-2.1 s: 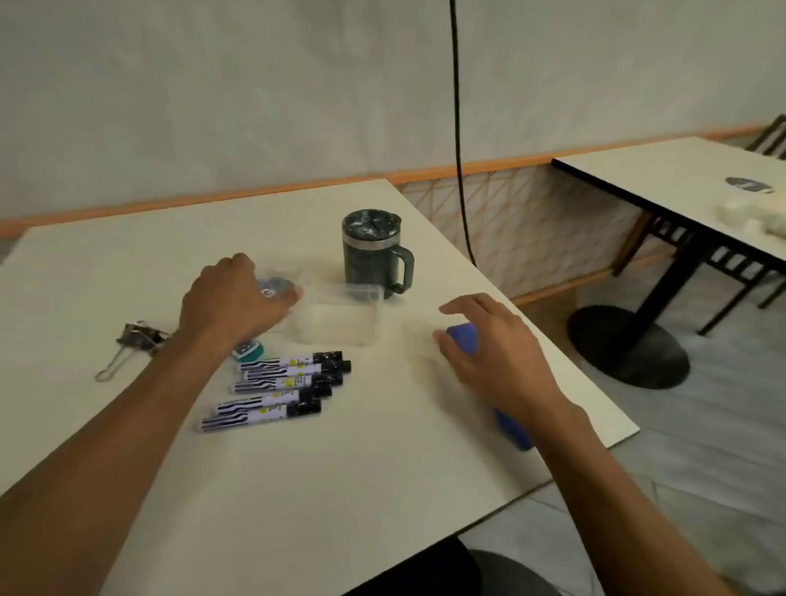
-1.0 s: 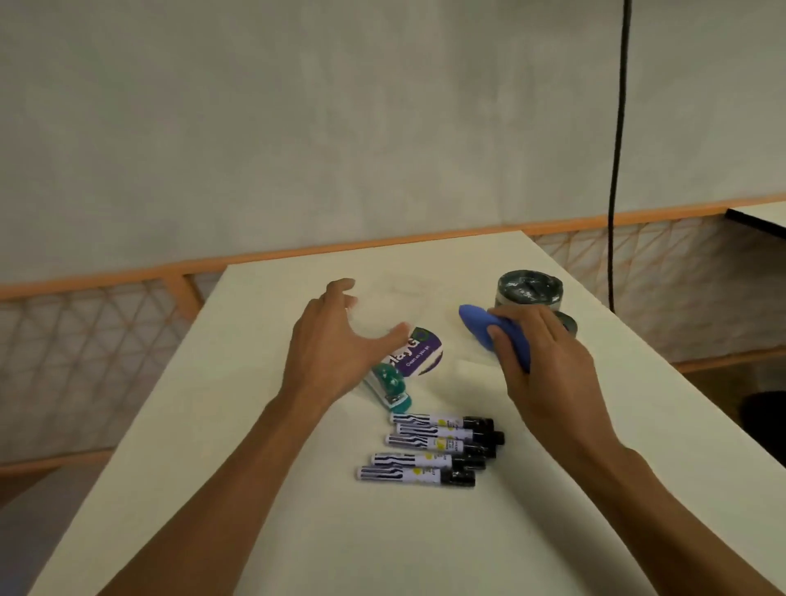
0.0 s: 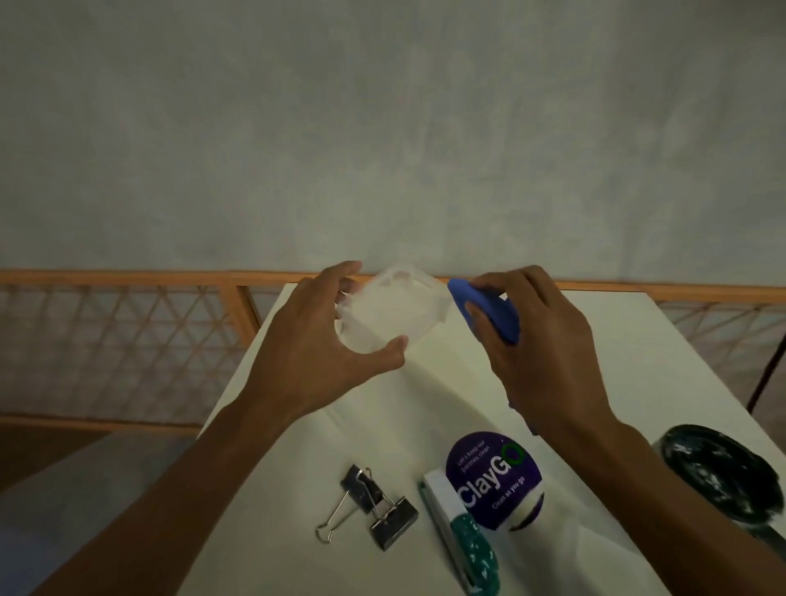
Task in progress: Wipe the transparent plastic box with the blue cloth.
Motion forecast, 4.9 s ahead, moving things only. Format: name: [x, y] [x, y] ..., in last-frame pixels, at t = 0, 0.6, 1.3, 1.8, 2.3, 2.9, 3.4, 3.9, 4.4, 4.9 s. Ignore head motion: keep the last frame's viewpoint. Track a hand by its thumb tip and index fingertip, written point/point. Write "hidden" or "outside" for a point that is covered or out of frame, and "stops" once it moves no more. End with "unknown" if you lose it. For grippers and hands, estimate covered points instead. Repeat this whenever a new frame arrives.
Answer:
transparent plastic box with white latches: [392, 310] [384, 428] [463, 523] [459, 475] [452, 516] [452, 554] [449, 531] [465, 556] [462, 558] [451, 538]
blue cloth: [489, 311] [539, 445] outside [534, 582] outside outside outside outside outside outside
left hand: [406, 344]/[361, 265] [399, 472]/[335, 373] [422, 578]/[415, 479] [430, 543]/[418, 454] [417, 591]/[412, 488] outside/[419, 511] outside/[405, 499] outside/[421, 508] outside/[417, 512] outside/[404, 503]
right hand: [471, 309]/[482, 285] [517, 433]/[526, 390] [528, 586]/[543, 520] [509, 589]/[494, 536] outside/[475, 573] outside/[508, 547] outside outside/[524, 561] outside/[516, 576] outside

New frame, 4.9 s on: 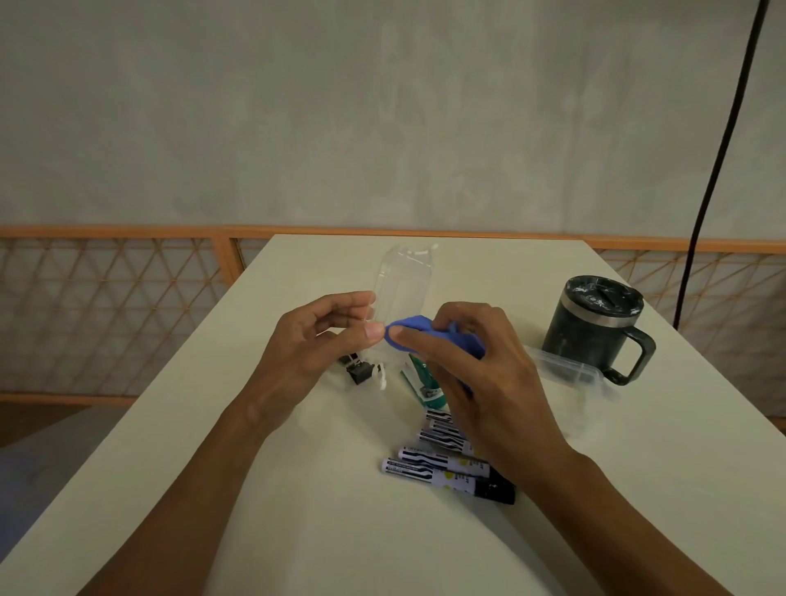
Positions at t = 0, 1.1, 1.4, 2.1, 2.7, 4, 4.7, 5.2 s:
transparent plastic box with white latches: [402, 297] [408, 315] [409, 315] [408, 321] [387, 298] [420, 309] [416, 333] [403, 315]
blue cloth: [447, 338] [452, 341] [452, 340] [470, 327] [458, 354] [480, 355] [473, 360] [489, 344]
left hand: [369, 325]/[370, 294] [377, 335]/[383, 307] [377, 335]/[383, 306] [378, 338]/[383, 309] [367, 301]/[384, 303] [390, 357]/[368, 268] [405, 371]/[378, 289] [397, 371]/[367, 283]
right hand: [430, 354]/[404, 321] [456, 348]/[413, 333] [464, 349]/[413, 334] [460, 341]/[432, 305] [440, 351]/[442, 304] [429, 355]/[468, 315] [420, 366]/[473, 313] [473, 316]/[482, 301]

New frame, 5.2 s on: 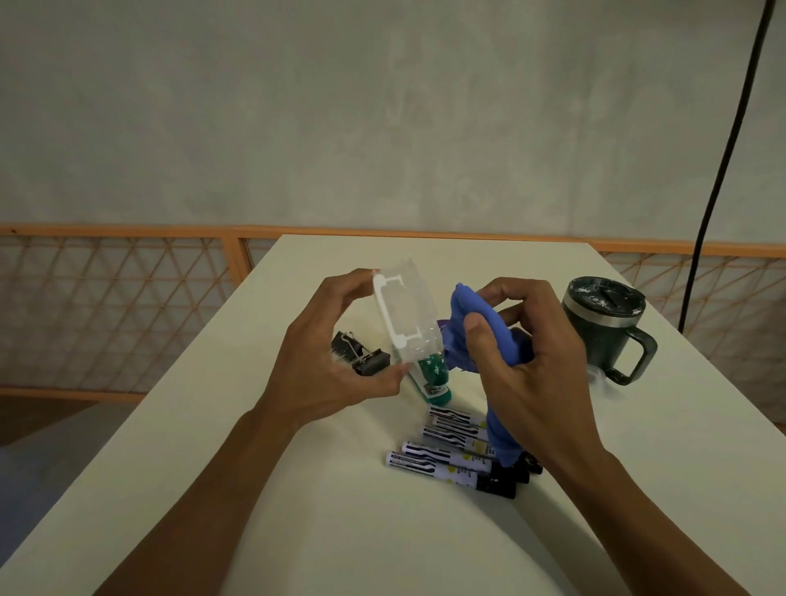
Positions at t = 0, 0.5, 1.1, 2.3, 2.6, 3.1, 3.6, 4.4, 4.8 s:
transparent plastic box with white latches: [408, 312] [395, 305] [396, 308] [393, 311] stops
blue cloth: [491, 339] [466, 349] [451, 371] [443, 369] [441, 373] [446, 368] [452, 369] [456, 386] [466, 380]
left hand: [402, 366]/[373, 281] [395, 358]/[361, 274] [395, 358]/[361, 273] [392, 354]/[361, 275] [393, 357]/[363, 277] [385, 361]/[367, 272] stops
right hand: [476, 313]/[484, 298] [445, 350]/[439, 300] [439, 355]/[428, 314] [427, 340]/[433, 304] [429, 339]/[435, 301] [435, 356]/[420, 318] [438, 345]/[428, 317] [446, 343]/[436, 314] [451, 356]/[435, 331]

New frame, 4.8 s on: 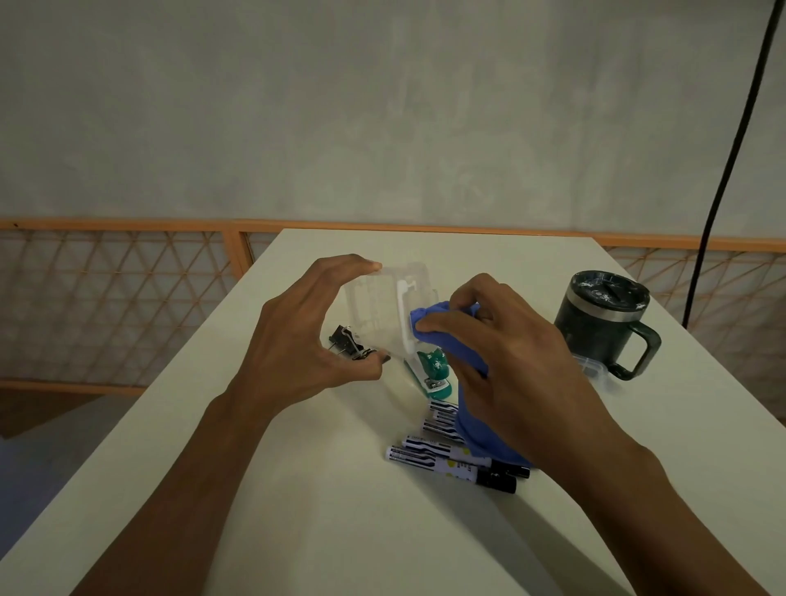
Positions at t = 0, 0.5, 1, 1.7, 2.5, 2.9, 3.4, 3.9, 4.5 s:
transparent plastic box with white latches: [391, 310] [397, 313] [385, 288] [387, 291] [394, 300] [387, 300] [390, 314] [395, 320] [393, 325]
blue cloth: [467, 375] [457, 362] [467, 374] [444, 400] [443, 397] [448, 392] [449, 401] [457, 390] [445, 393]
left hand: [386, 355]/[366, 269] [397, 357]/[375, 274] [385, 342]/[350, 259] [389, 342]/[352, 259] [393, 340]/[362, 268] [377, 302]/[360, 268] [369, 308]/[368, 284] [372, 313]/[374, 287] [376, 318]/[377, 291]
right hand: [452, 350]/[436, 325] [445, 340]/[441, 302] [456, 339]/[455, 300] [437, 352]/[430, 306] [442, 332]/[437, 290] [438, 338]/[434, 297] [442, 346]/[420, 312] [446, 337]/[444, 295] [437, 331]/[423, 302]

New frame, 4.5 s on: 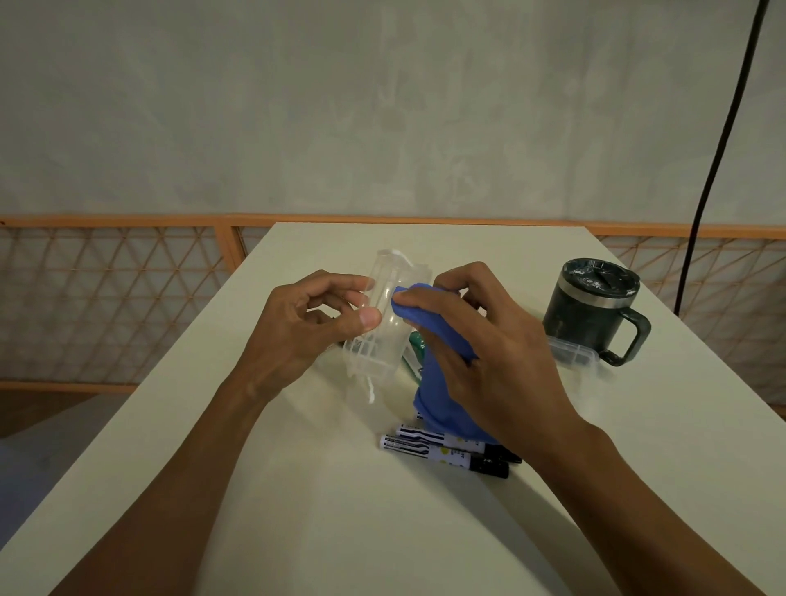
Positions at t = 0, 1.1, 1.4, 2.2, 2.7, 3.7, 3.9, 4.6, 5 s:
transparent plastic box with white latches: [384, 315] [379, 305] [381, 295] [381, 295] [376, 292] [373, 286] [392, 299] [377, 288] [362, 271]
blue cloth: [437, 381] [430, 405] [447, 417] [452, 402] [451, 399] [447, 401] [448, 385] [446, 402] [441, 397]
left hand: [368, 308]/[369, 281] [361, 302]/[358, 273] [360, 295]/[353, 263] [365, 295]/[350, 263] [365, 291]/[347, 264] [350, 280]/[346, 261] [371, 297]/[368, 272] [352, 281]/[357, 269] [341, 260]/[347, 273]
right hand: [428, 319]/[414, 291] [425, 347]/[383, 338] [419, 329]/[402, 327] [408, 338]/[416, 327] [410, 334]/[419, 320] [414, 337]/[416, 315] [423, 322]/[429, 299] [419, 345]/[419, 318] [419, 350]/[417, 310]

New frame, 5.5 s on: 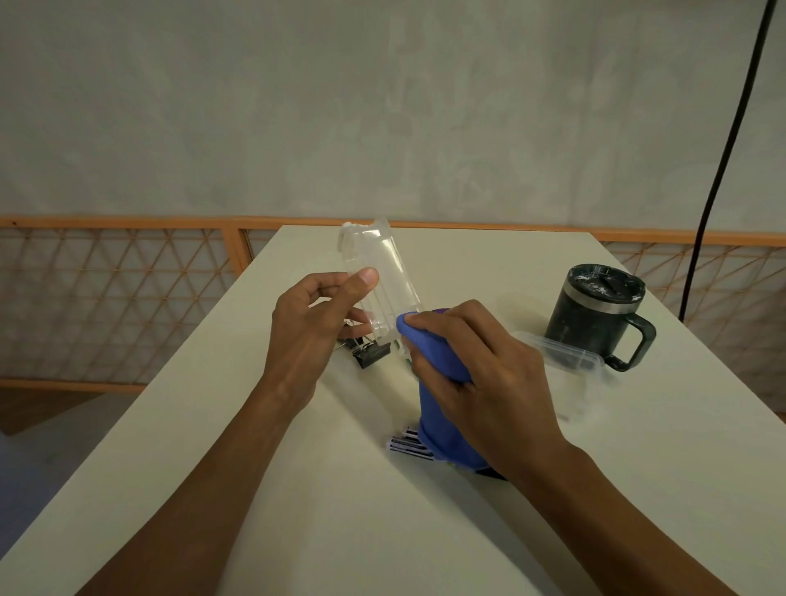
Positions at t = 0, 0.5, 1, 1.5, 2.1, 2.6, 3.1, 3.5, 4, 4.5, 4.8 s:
transparent plastic box with white latches: [381, 278] [377, 273] [381, 271] [379, 267] [370, 272] [391, 281] [410, 306] [411, 316] [430, 297] [440, 291] [436, 289]
blue cloth: [440, 396] [431, 408] [435, 403] [439, 400] [457, 392] [468, 366] [482, 365] [488, 373] [505, 365] [515, 360] [512, 357]
left hand: [367, 265]/[354, 277] [361, 274]/[350, 273] [369, 275]/[347, 268] [369, 274]/[346, 267] [365, 269]/[342, 265] [406, 336]/[361, 258] [408, 354]/[378, 269] [416, 360]/[381, 271] [417, 353]/[371, 252] [418, 348]/[374, 252] [424, 345]/[386, 258]
right hand: [418, 354]/[425, 312] [421, 338]/[415, 310] [426, 324]/[435, 317] [425, 324]/[437, 322] [444, 323]/[457, 308] [457, 316]/[469, 279] [473, 311]/[470, 280] [471, 306]/[472, 284] [512, 287]/[501, 268] [523, 285]/[512, 263] [523, 278]/[512, 259]

